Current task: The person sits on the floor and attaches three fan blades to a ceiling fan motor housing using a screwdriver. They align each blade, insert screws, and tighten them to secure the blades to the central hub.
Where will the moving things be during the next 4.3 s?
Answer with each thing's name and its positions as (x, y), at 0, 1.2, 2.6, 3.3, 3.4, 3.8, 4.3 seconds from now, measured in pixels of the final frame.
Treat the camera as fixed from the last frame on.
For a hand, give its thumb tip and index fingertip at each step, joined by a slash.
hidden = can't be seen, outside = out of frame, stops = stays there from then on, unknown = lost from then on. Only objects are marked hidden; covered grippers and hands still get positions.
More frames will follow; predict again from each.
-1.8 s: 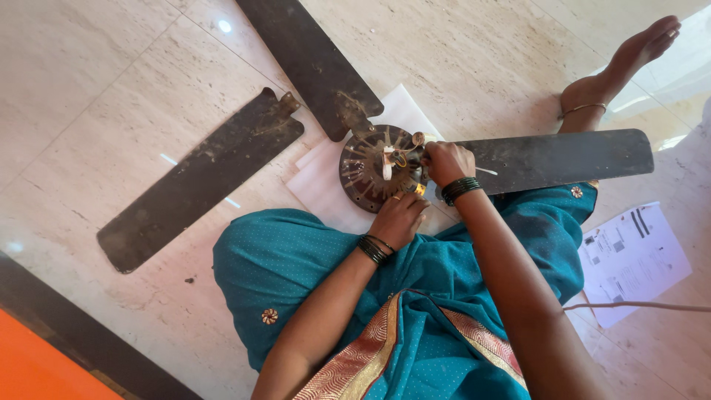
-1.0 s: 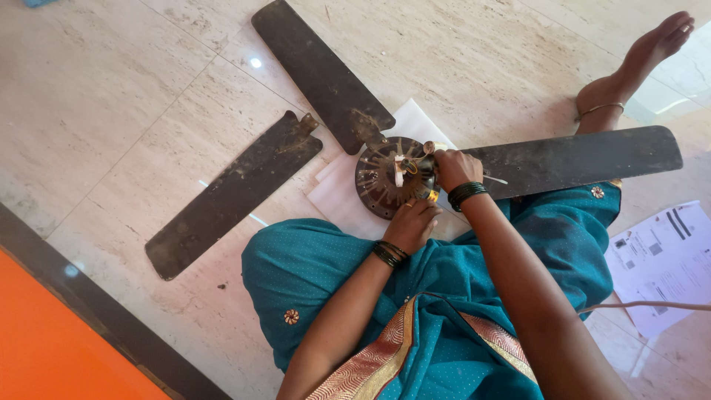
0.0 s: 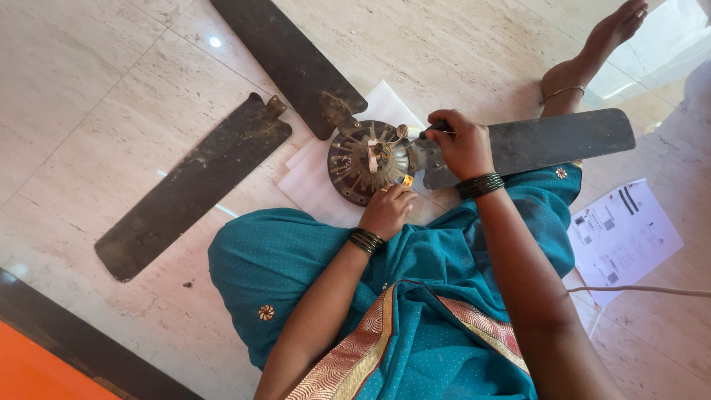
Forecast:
black-handled screwdriver: (434, 129) (433, 133) (448, 146) (466, 154) (465, 154) (463, 151) (453, 153)
left hand: (411, 208)/(415, 196) (412, 206)/(415, 195) (399, 152)/(407, 143) (400, 146)/(405, 139) (399, 144)/(404, 137) (394, 149)/(399, 144) (393, 145)/(391, 145)
right hand: (428, 131)/(432, 116) (423, 133)/(438, 126) (441, 145)/(452, 137) (458, 152)/(471, 146) (456, 152)/(469, 145) (455, 150)/(466, 143) (449, 151)/(462, 144)

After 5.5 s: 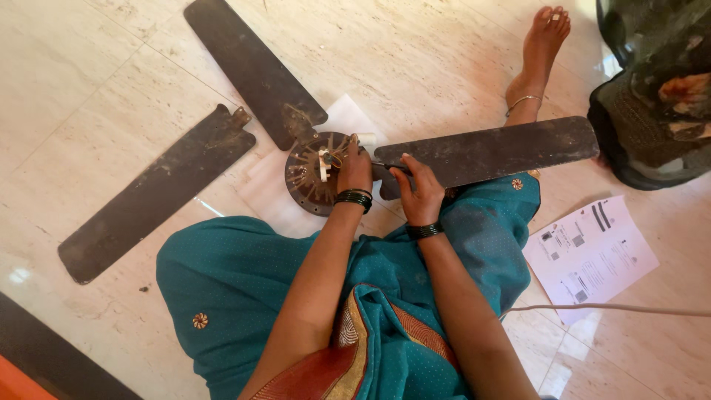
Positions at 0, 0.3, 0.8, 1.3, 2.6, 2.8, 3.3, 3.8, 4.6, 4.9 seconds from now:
black-handled screwdriver: (393, 167) (394, 164) (389, 162) (377, 157) (382, 153) (382, 154) (381, 155) (371, 153) stops
left hand: (362, 161)/(363, 159) (361, 168)/(366, 161) (362, 165)/(366, 161) (362, 169)/(364, 154) (381, 195)/(373, 173) (392, 194)/(377, 169) stops
right hand: (395, 169)/(406, 155) (395, 164)/(407, 145) (389, 161)/(399, 143) (381, 156)/(381, 139) (391, 152)/(394, 138) (390, 153)/(392, 139) (387, 152)/(389, 138) (371, 151)/(373, 135) (368, 150)/(365, 139) (364, 158)/(376, 149)

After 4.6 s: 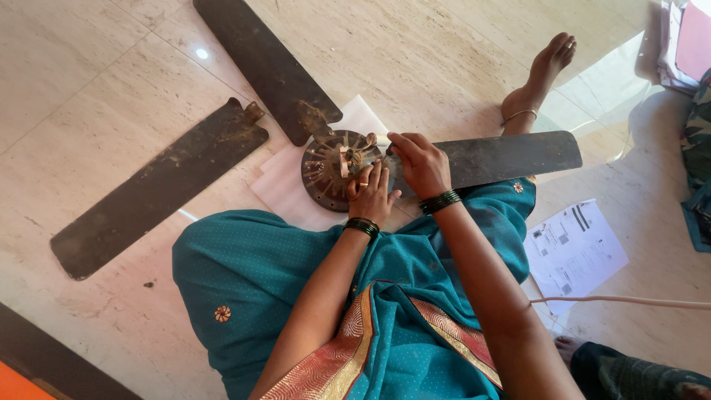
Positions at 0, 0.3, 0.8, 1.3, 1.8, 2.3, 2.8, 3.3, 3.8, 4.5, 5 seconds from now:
black-handled screwdriver: (394, 150) (393, 150) (428, 171) (437, 188) (439, 188) (438, 186) (437, 187) (435, 187) (430, 184) (412, 160) (397, 142)
left hand: (399, 192)/(385, 167) (400, 192)/(385, 167) (382, 178)/(383, 158) (374, 165)/(372, 163) (374, 162)/(374, 164) (366, 158)/(367, 160) (365, 158)/(366, 161) (369, 160)/(370, 161) (371, 156)/(370, 157) (332, 190)/(329, 182) (331, 187)/(319, 170)
right hand: (394, 146)/(391, 135) (386, 154)/(397, 146) (435, 173)/(447, 167) (447, 186)/(455, 179) (446, 185)/(456, 178) (444, 184)/(454, 177) (443, 184)/(453, 178) (443, 185)/(452, 178) (440, 183)/(449, 175) (420, 168)/(429, 155) (407, 135)/(411, 120)

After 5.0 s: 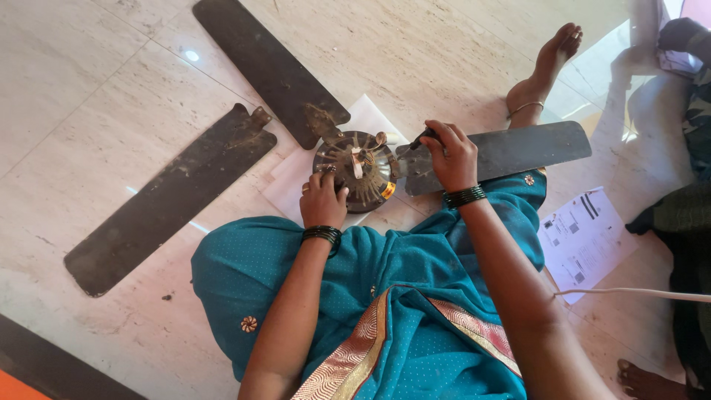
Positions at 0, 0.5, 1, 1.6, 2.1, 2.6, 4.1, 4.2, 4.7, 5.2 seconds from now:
right hand: (425, 136)/(429, 121) (419, 136)/(423, 123) (418, 137)/(421, 124) (416, 137)/(412, 125) (419, 133)/(428, 127) (415, 137)/(423, 129) (419, 136)/(415, 118) (419, 136)/(415, 118) (418, 139)/(413, 123) (415, 139)/(413, 125)

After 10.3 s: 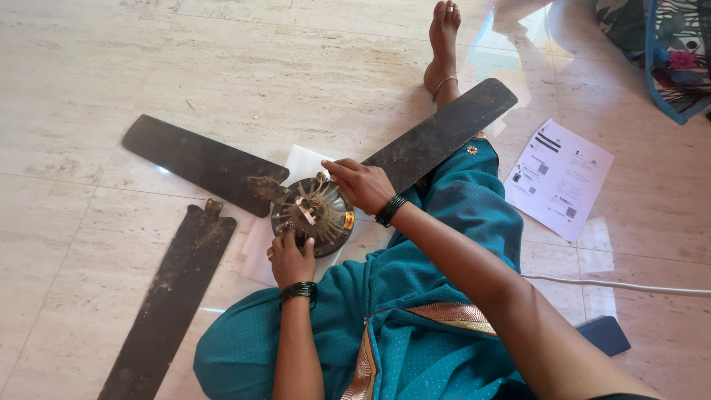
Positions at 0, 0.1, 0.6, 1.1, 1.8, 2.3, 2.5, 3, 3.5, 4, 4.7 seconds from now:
black-handled screwdriver: (336, 181) (334, 181) (333, 180) (333, 183) (338, 184) (338, 185) (337, 185) (336, 181) (337, 184) (337, 189) (410, 202)
left hand: (312, 241)/(293, 230) (312, 242)/(293, 230) (311, 241)/(292, 229) (312, 242)/(292, 229) (314, 244)/(294, 233) (311, 246)/(291, 234) (312, 245)/(291, 234) (312, 246)/(291, 235) (313, 246)/(292, 235) (311, 246)/(291, 232) (299, 236)/(260, 221)
right hand: (333, 177)/(322, 162) (332, 179)/(322, 165) (331, 180)/(322, 166) (328, 183)/(317, 169) (334, 179)/(324, 163) (338, 178)/(331, 160) (341, 177)/(328, 165) (340, 175)/(326, 165) (334, 176)/(330, 169) (340, 184)/(337, 175) (401, 199)/(404, 198)

